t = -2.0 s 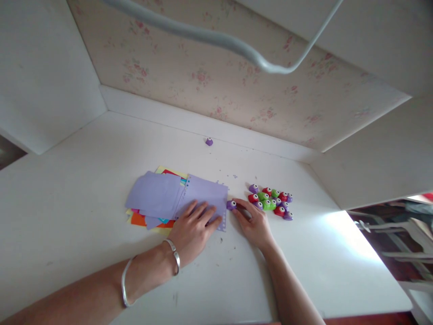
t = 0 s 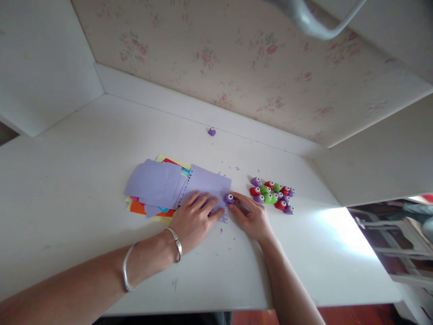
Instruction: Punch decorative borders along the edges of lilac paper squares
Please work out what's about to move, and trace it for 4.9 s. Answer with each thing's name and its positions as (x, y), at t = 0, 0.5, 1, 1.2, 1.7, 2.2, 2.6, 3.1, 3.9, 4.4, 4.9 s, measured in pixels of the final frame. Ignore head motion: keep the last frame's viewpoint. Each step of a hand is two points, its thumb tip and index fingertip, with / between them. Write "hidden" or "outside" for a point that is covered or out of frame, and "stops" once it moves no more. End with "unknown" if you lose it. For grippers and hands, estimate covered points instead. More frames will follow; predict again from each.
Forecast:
purple one-eyed craft punch: (229, 199) (229, 198) (227, 199) (227, 199) (228, 198) (227, 199) (228, 198) (228, 198) (232, 201) (245, 204) (247, 202)
left hand: (215, 216)/(224, 211) (220, 222)/(224, 209) (224, 230)/(225, 214) (224, 231)/(225, 214) (224, 231)/(223, 216) (223, 231)/(223, 217) (224, 231)/(224, 216) (223, 230)/(224, 216) (222, 229)/(224, 216) stops
right hand: (232, 205)/(231, 194) (238, 193)/(235, 191) (231, 195)/(229, 193) (231, 196)/(229, 195) (229, 197)/(228, 199) (228, 197)/(233, 199) (230, 198)/(233, 199) (230, 198)/(234, 200) (235, 200)/(234, 201) (248, 202)/(247, 206) (250, 204)/(245, 201)

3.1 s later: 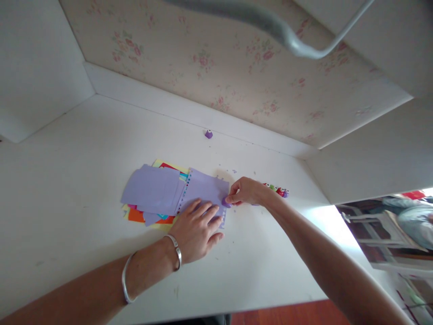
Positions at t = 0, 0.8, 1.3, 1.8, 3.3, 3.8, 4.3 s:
purple one-eyed craft punch: (226, 201) (230, 204) (242, 207) (244, 205) (246, 187) stops
right hand: (229, 202)/(232, 204) (233, 204)/(232, 204) (245, 205)/(244, 208) (247, 207)/(242, 204) (238, 208)/(233, 199) (228, 196)/(224, 193) (204, 139)/(211, 127)

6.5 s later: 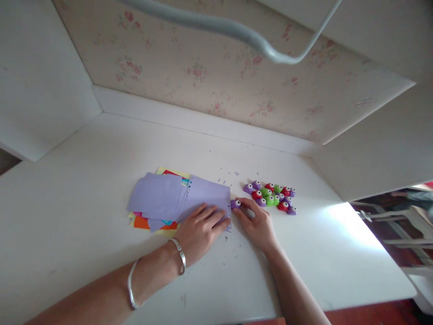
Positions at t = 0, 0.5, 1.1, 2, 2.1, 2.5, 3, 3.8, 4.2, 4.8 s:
left hand: (219, 228)/(229, 222) (221, 229)/(229, 223) (221, 230)/(230, 223) (220, 230)/(230, 225) (220, 230)/(230, 225) (220, 230)/(230, 224) (220, 230)/(230, 225) (227, 240)/(229, 226) stops
right hand: (236, 208)/(236, 201) (235, 208)/(237, 201) (238, 211)/(237, 200) (238, 209)/(235, 202) (238, 209)/(235, 202) (237, 209)/(235, 202) (238, 210)/(234, 203) (245, 203)/(241, 204) (239, 202)/(237, 201) (235, 202)/(232, 207)

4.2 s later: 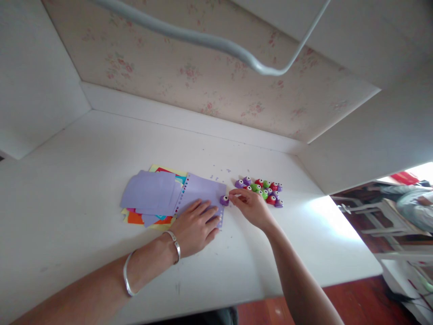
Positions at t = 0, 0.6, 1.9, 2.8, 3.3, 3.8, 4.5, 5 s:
purple one-eyed craft punch: (225, 200) (224, 200) (224, 199) (224, 199) (225, 200) (227, 199) (243, 199) (242, 198)
left hand: (218, 229)/(221, 219) (218, 229)/(221, 219) (218, 228)/(222, 219) (218, 228)/(222, 219) (218, 228)/(222, 220) (219, 228)/(222, 220) (218, 227)/(223, 219) (204, 220)/(224, 211)
right hand: (231, 196)/(229, 195) (227, 196)/(225, 201) (225, 198)/(230, 201) (225, 198)/(229, 201) (227, 196)/(227, 201) (228, 204)/(224, 198) (246, 202)/(242, 193) (251, 212)/(247, 200)

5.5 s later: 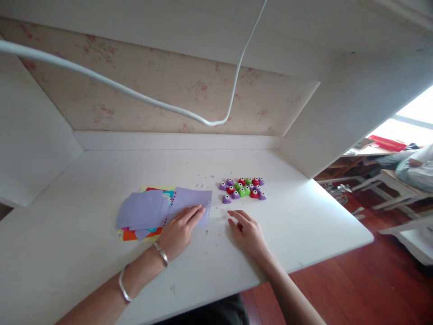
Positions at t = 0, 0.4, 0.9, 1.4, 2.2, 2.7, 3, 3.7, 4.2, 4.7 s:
purple one-eyed craft punch: (227, 199) (227, 199) (227, 199) (227, 199) (227, 199) (227, 199) (227, 199) (225, 199) (193, 160) (183, 157)
lilac paper square with punched border: (189, 205) (169, 183) (154, 210) (157, 213) (154, 223) (154, 213) (158, 212) stops
left hand: (185, 224)/(205, 209) (161, 191)/(168, 173) (155, 227)/(166, 210) (145, 216)/(144, 203) (138, 222)/(133, 206) (135, 210)/(133, 201) (137, 211)/(137, 206) (129, 203)/(129, 201) (130, 204)/(132, 203) (131, 205)/(133, 202)
right hand: (232, 220)/(227, 214) (233, 222)/(226, 215) (233, 222)/(225, 216) (227, 219)/(223, 218) (185, 219)/(188, 208) (173, 214)/(176, 199) (184, 213)/(183, 203) (225, 201)/(221, 197) (193, 163)/(190, 158) (189, 159)/(182, 153)

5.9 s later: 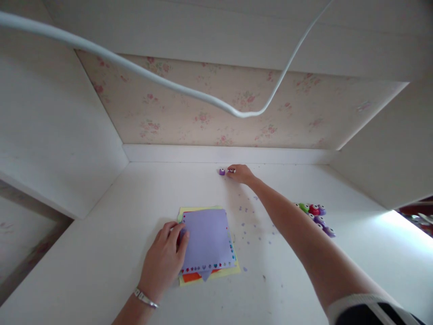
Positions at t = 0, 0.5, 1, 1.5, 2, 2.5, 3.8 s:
purple one-eyed craft punch: hidden hidden hidden hidden (281, 207) (243, 181) (230, 175)
red one-eyed craft punch: (284, 220) (284, 220) (284, 220) (284, 220) (284, 220) (284, 220) (261, 198)

